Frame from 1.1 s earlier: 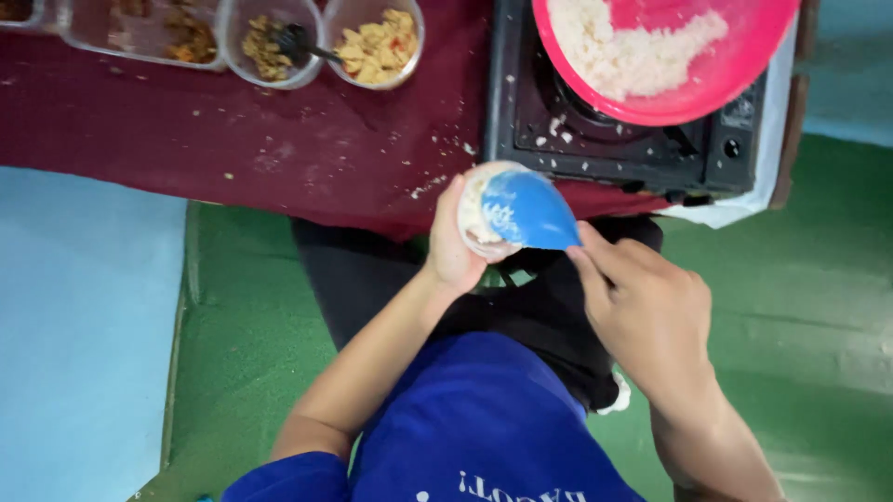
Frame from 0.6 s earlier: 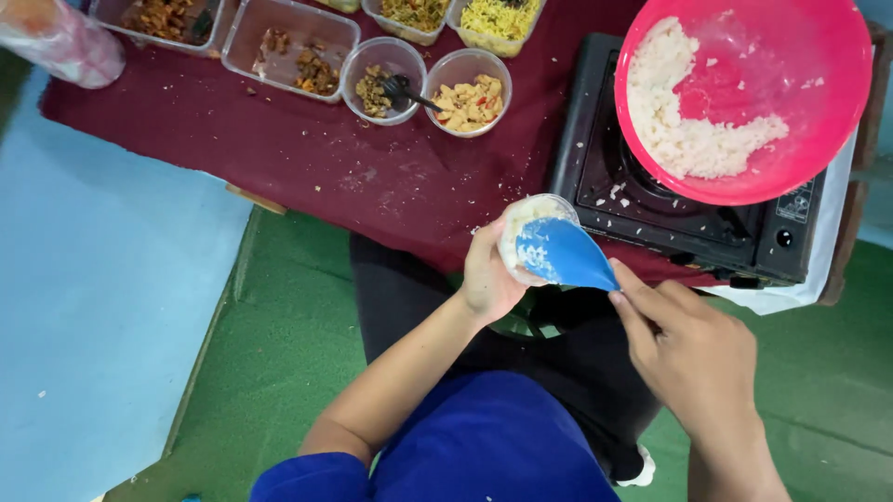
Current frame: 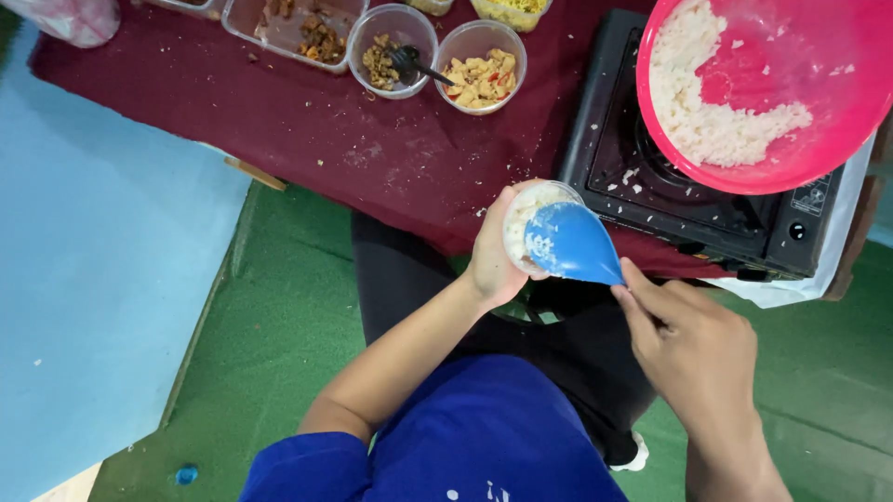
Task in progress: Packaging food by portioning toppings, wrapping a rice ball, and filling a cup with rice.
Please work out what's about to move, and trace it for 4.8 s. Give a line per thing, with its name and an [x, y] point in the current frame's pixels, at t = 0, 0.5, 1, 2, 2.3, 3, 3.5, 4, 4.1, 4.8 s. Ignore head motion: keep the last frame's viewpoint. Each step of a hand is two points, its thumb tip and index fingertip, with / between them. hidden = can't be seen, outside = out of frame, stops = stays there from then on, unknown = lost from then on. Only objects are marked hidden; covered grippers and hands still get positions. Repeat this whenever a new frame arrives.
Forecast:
left hand: [511, 193]/[551, 189] [516, 198]/[569, 209] [515, 209]/[563, 214] [514, 198]/[557, 200] [508, 202]/[552, 204] [501, 206]/[551, 192] [506, 193]/[559, 196] [499, 186]/[556, 200] [500, 187]/[555, 204] [507, 197]/[554, 188]
right hand: [631, 285]/[628, 263] [635, 287]/[633, 265] [632, 291]/[627, 270] [641, 299]/[633, 278] [642, 292]/[638, 272] [628, 284]/[624, 255] [633, 275]/[631, 251] [615, 285]/[615, 255] stops

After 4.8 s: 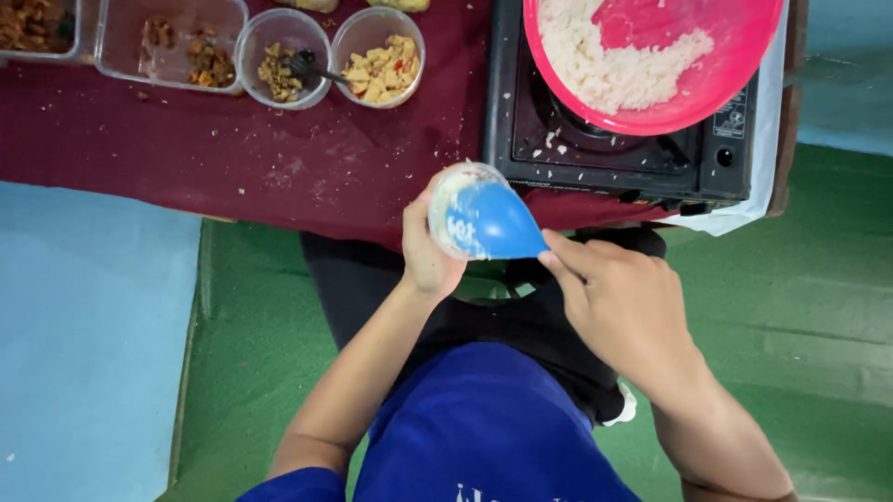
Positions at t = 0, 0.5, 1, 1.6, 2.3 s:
clear plastic cup of rice: [467, 209] [467, 212] [468, 216] [464, 211] [455, 117]
blue plastic rice scoop: [500, 223] [495, 215] [492, 219] [503, 218] [731, 3]
left hand: [427, 188]/[473, 168] [426, 190]/[469, 173] [427, 191]/[470, 193] [426, 177]/[468, 177] [405, 101]/[466, 95]
right hand: [549, 255]/[541, 226] [545, 252]/[532, 231] [544, 252]/[530, 232] [561, 249]/[546, 233] [765, 74]/[772, 28]

